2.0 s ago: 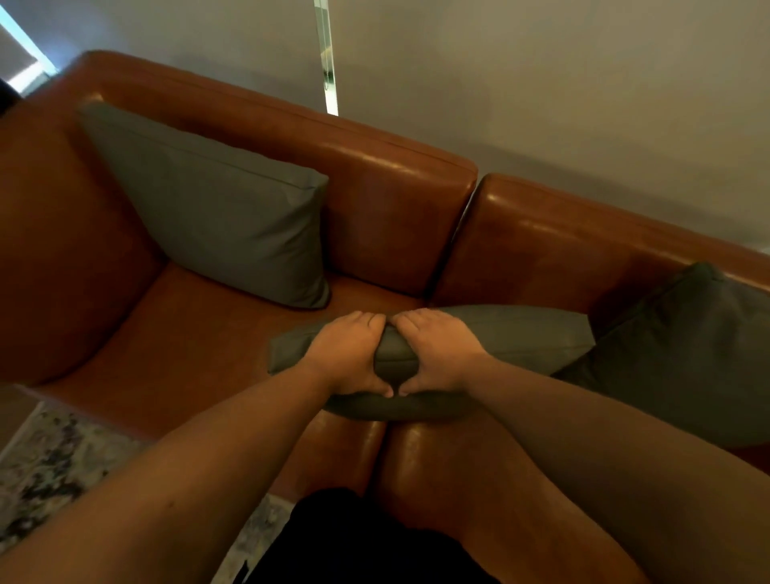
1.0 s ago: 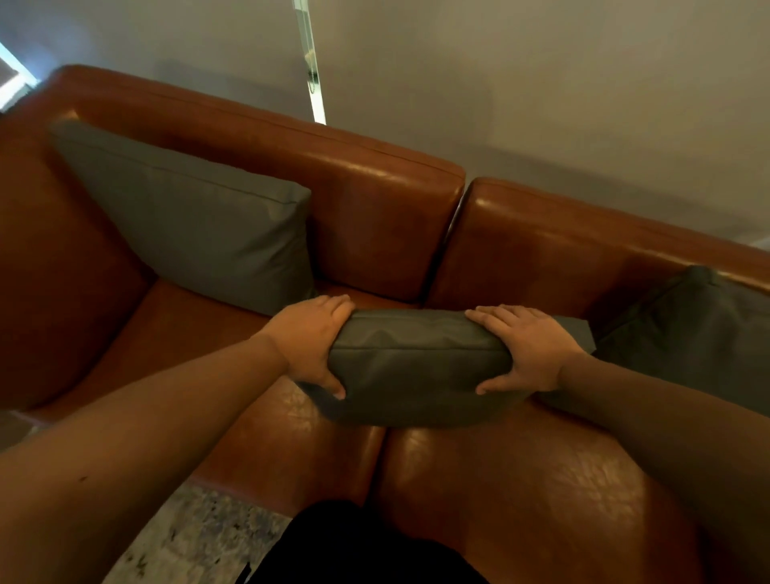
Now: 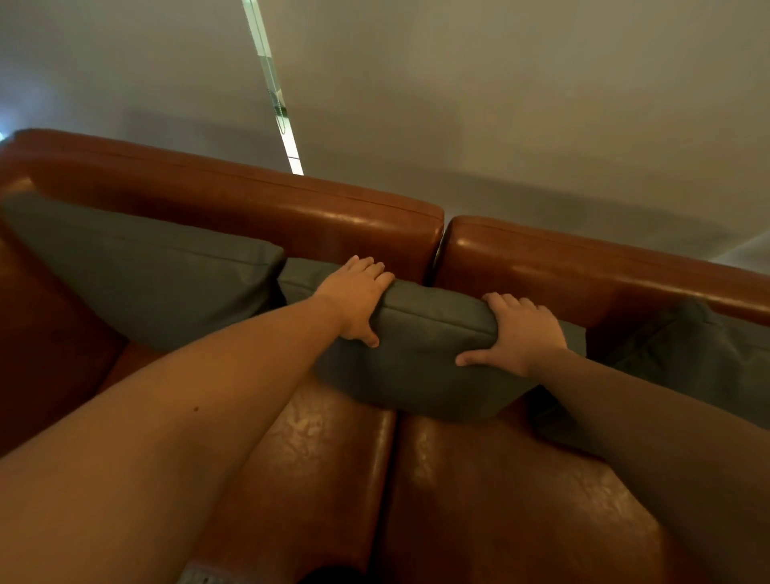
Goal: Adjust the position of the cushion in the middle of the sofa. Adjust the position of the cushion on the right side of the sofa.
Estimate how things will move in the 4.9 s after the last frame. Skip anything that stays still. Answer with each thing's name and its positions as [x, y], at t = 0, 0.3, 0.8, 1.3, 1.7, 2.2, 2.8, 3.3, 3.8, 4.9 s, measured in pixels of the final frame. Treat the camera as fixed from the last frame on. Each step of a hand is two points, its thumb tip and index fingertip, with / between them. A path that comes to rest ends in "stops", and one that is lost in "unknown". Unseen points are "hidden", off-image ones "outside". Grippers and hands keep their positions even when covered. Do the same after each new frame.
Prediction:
gray-green square cushion: [423, 344] [424, 342] [419, 341] [419, 348] [408, 350] stops
gray-green square cushion: [695, 367] [695, 367] [695, 367] [695, 367] [695, 367] [695, 367] [695, 367] [695, 367] [703, 415] [739, 498]
left hand: [384, 344]/[395, 269] [377, 356]/[387, 271] [374, 351]/[382, 271] [404, 338]/[404, 249] [469, 345]/[464, 267] [611, 466]/[630, 367] outside [743, 411]/[750, 320] outside/[754, 379] outside
right hand: [455, 360]/[481, 298] [456, 358]/[481, 295] [455, 357]/[478, 296] [475, 353]/[485, 287] [562, 377]/[556, 332] [713, 553]/[710, 495] outside outside outside outside

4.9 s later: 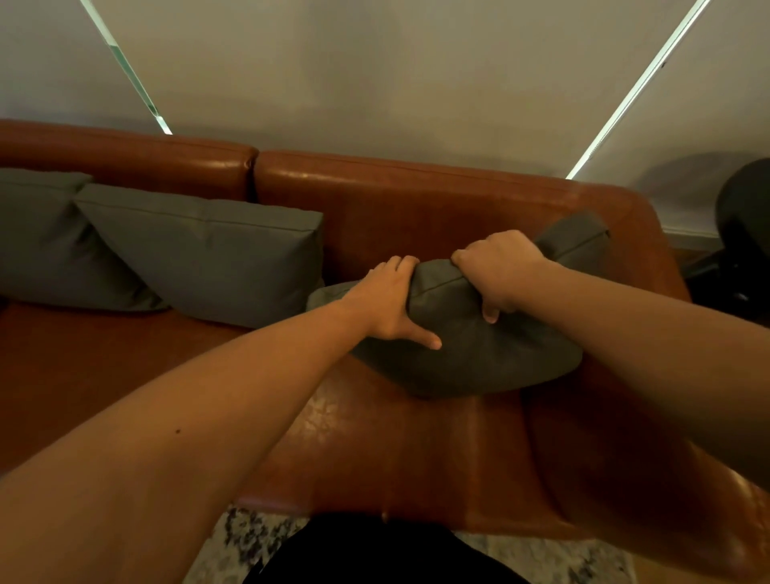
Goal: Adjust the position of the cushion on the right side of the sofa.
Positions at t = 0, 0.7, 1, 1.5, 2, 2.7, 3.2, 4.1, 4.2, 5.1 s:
gray-green square cushion: [472, 328] [447, 343] [418, 345] [384, 357] [425, 374] [408, 376] [404, 369] [412, 358] [413, 357] [439, 287]
left hand: [442, 346]/[419, 262] [410, 351]/[401, 289] [410, 348]/[392, 267] [366, 322]/[340, 272] [340, 381]/[318, 322] [372, 396]/[350, 338] [357, 390]/[332, 331] [392, 382]/[380, 309] [393, 376]/[380, 313] [420, 284]/[422, 235]
right hand: [485, 318]/[463, 271] [439, 328]/[427, 228] [432, 365]/[421, 272] [373, 349]/[375, 291] [360, 391]/[362, 331] [405, 390]/[409, 330] [440, 368]/[436, 318] [450, 381]/[431, 298] [449, 373]/[434, 295] [474, 289]/[471, 236]

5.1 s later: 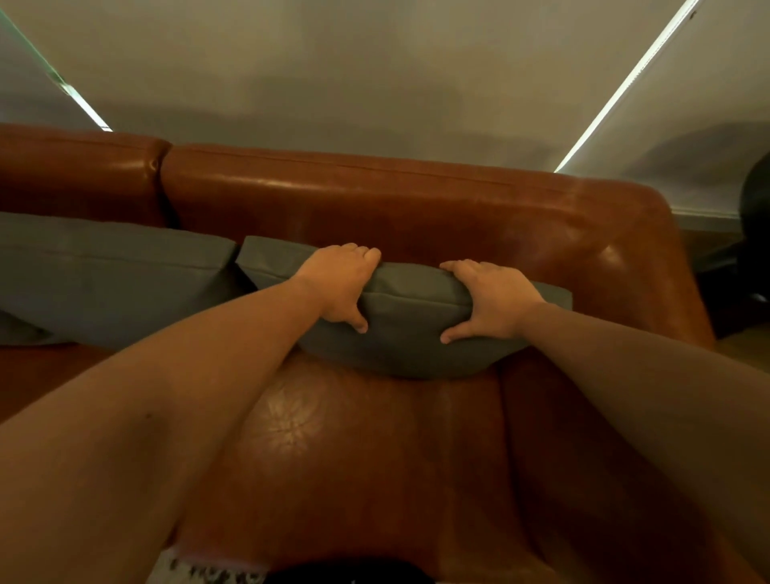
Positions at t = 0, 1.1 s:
left hand: [370, 333]/[375, 264] [376, 327]/[377, 241]
right hand: [439, 343]/[439, 264] [449, 330]/[441, 244]

